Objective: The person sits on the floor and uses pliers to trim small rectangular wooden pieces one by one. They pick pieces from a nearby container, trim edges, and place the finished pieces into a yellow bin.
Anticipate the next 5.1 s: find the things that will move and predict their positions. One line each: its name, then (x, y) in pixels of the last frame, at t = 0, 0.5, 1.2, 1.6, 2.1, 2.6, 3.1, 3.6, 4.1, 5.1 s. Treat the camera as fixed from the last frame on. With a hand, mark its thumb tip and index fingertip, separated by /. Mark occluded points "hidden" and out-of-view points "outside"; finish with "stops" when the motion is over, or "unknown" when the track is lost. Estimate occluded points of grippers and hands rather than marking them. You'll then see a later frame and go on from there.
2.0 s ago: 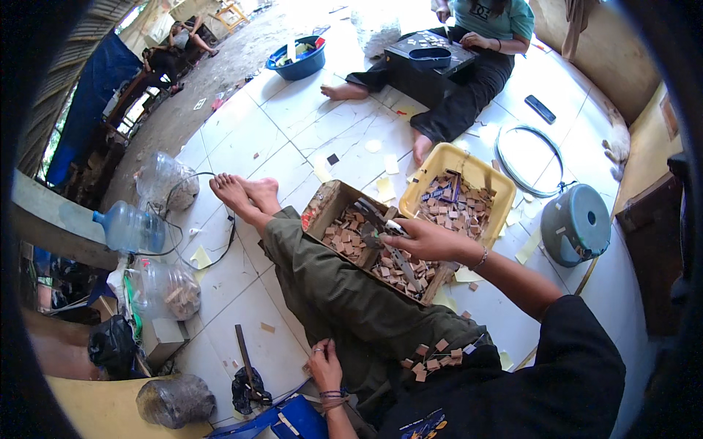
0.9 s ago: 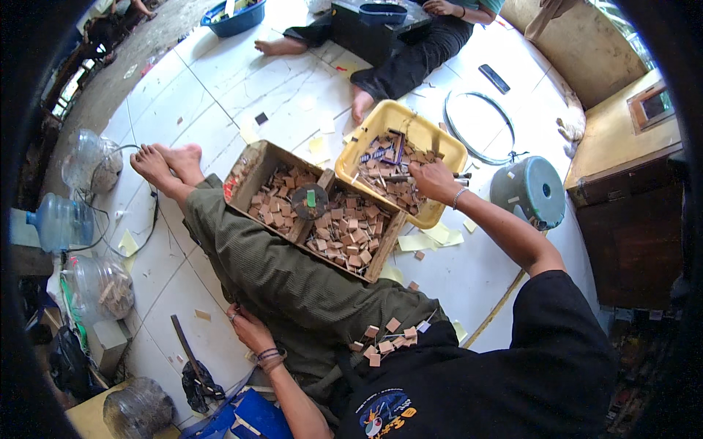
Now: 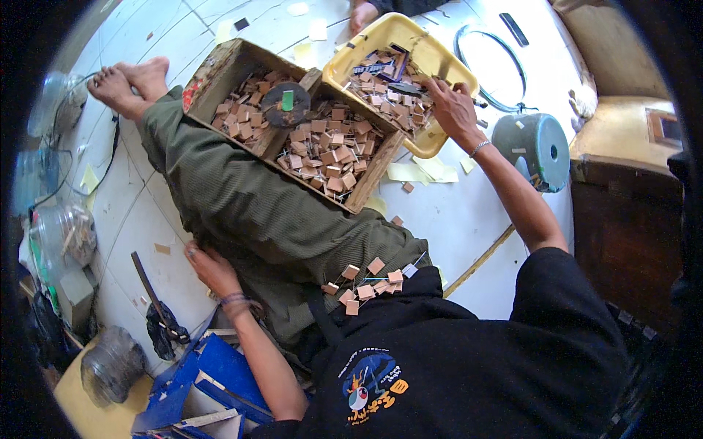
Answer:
metal pliers: (424, 91) (418, 90) (411, 88) (408, 87) (405, 85) (404, 84) (404, 82) (406, 83) (406, 83) (424, 86)
small wooden piece with wire pin: (409, 187) (409, 187) (409, 187) (409, 187) (409, 187) (409, 187) (405, 187) (399, 186) (449, 203) (466, 268)
left hand: (205, 249)/(195, 242) (208, 261)/(198, 254) (410, 219)/(412, 218) (375, 211)/(375, 206) (370, 184)/(365, 177) (366, 179)/(364, 175) (382, 195)/(386, 179) (384, 188)/(377, 179) (431, 206)/(419, 199) (356, 260)/(356, 247)
right hand: (436, 96)/(424, 81) (433, 96)/(423, 80) (421, 94)/(418, 78) (421, 94)/(416, 78) (422, 92)/(415, 78) (423, 91)/(416, 78) (422, 94)/(415, 76) (420, 95)/(417, 80) (419, 93)/(416, 80) (425, 97)/(426, 80)

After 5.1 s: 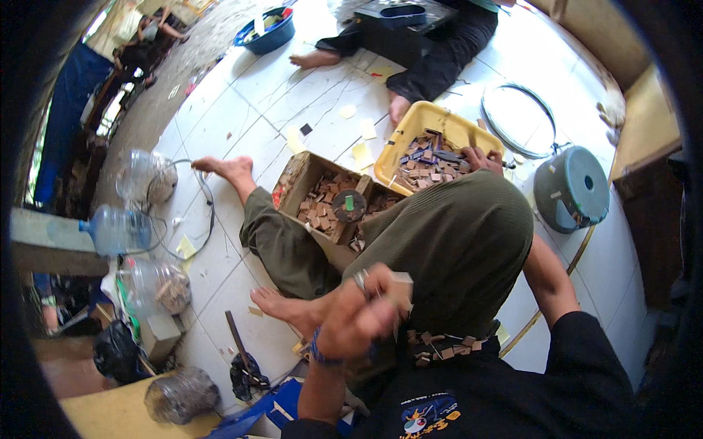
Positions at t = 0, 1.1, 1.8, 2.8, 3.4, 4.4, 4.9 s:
metal pliers: (461, 160) (336, 177) (331, 174) (292, 174) (297, 140) (323, 173) (324, 175)
small wooden piece with wire pin: (400, 288) (266, 176) (291, 194) (261, 214) (256, 222) (242, 193) (249, 200)
left hand: (383, 302)/(390, 297) (297, 188)/(301, 186) (322, 199)/(318, 191) (279, 214)/(279, 205) (270, 221)/(270, 209) (273, 207)/(271, 193) (281, 205)/(277, 191)
right hand: (464, 170)/(462, 155) (350, 183)/(331, 170) (334, 186)/(327, 172) (300, 200)/(305, 174) (301, 170)/(302, 157) (346, 165)/(306, 157) (346, 170)/(310, 162)

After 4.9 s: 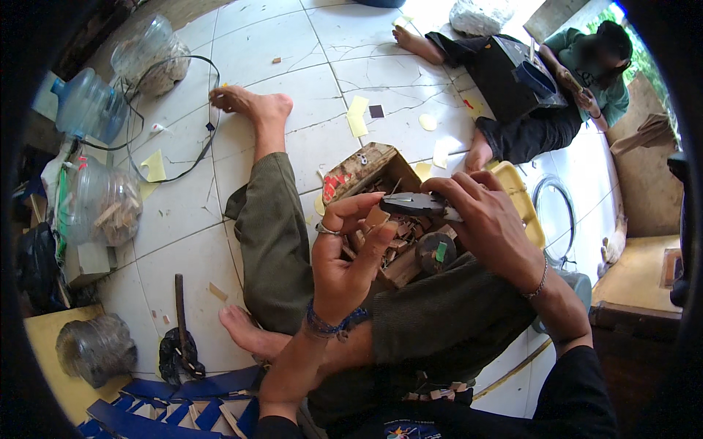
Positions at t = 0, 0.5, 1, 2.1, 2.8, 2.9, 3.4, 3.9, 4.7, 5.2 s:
metal pliers: (428, 206) (432, 205) (431, 205) (435, 203) (437, 204) (437, 205) (436, 221) (444, 192) (440, 197) (430, 196)
small wooden piece with wire pin: (377, 217) (381, 220) (380, 219) (385, 216) (388, 216) (390, 214) (391, 228) (394, 214) (392, 212) (373, 214)
left hand: (383, 228)/(374, 197) (389, 230)/(380, 193) (387, 230)/(376, 194) (396, 232)/(385, 192) (394, 227)/(384, 194) (393, 227)/(387, 198) (392, 237)/(393, 206) (386, 227)/(395, 198) (389, 227)/(395, 199) (384, 210)/(390, 209)
right hand: (451, 214)/(427, 183) (455, 210)/(429, 178) (456, 207)/(430, 176) (460, 201)/(435, 178) (454, 216)/(444, 186) (449, 220)/(448, 189) (439, 245)/(439, 226) (447, 203)/(442, 184) (448, 205)/(447, 188) (441, 208)/(439, 186)

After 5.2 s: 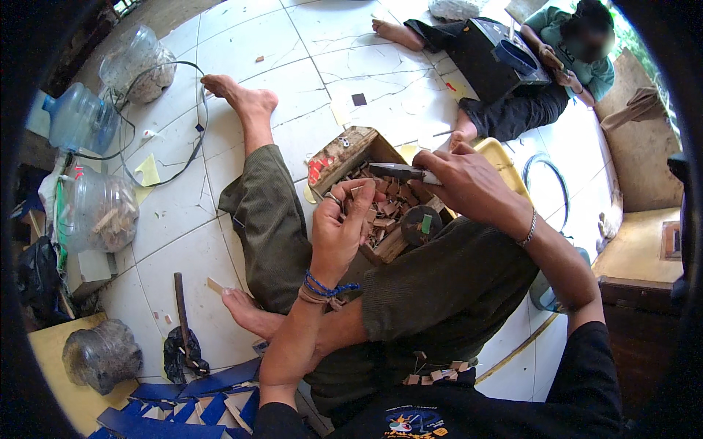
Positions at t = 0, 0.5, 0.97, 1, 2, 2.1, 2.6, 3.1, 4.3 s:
small wooden piece with wire pin: (357, 193) (359, 199) (358, 186) (359, 186) (350, 189) (354, 188) (368, 201) (367, 199) (377, 199)
left hand: (367, 188)/(374, 188) (352, 190)/(362, 197) (361, 189)/(357, 182) (361, 189)/(357, 180) (353, 195)/(345, 165) (357, 195)/(351, 167) (370, 202)/(368, 188) (370, 202)/(368, 189) (372, 204)/(363, 194)
right hand: (425, 184)/(422, 163) (421, 169)/(407, 154) (430, 164)/(413, 142) (431, 167)/(416, 146) (433, 185)/(425, 171) (433, 186)/(424, 171) (432, 193)/(423, 172) (429, 193)/(420, 175) (421, 199)/(418, 178)

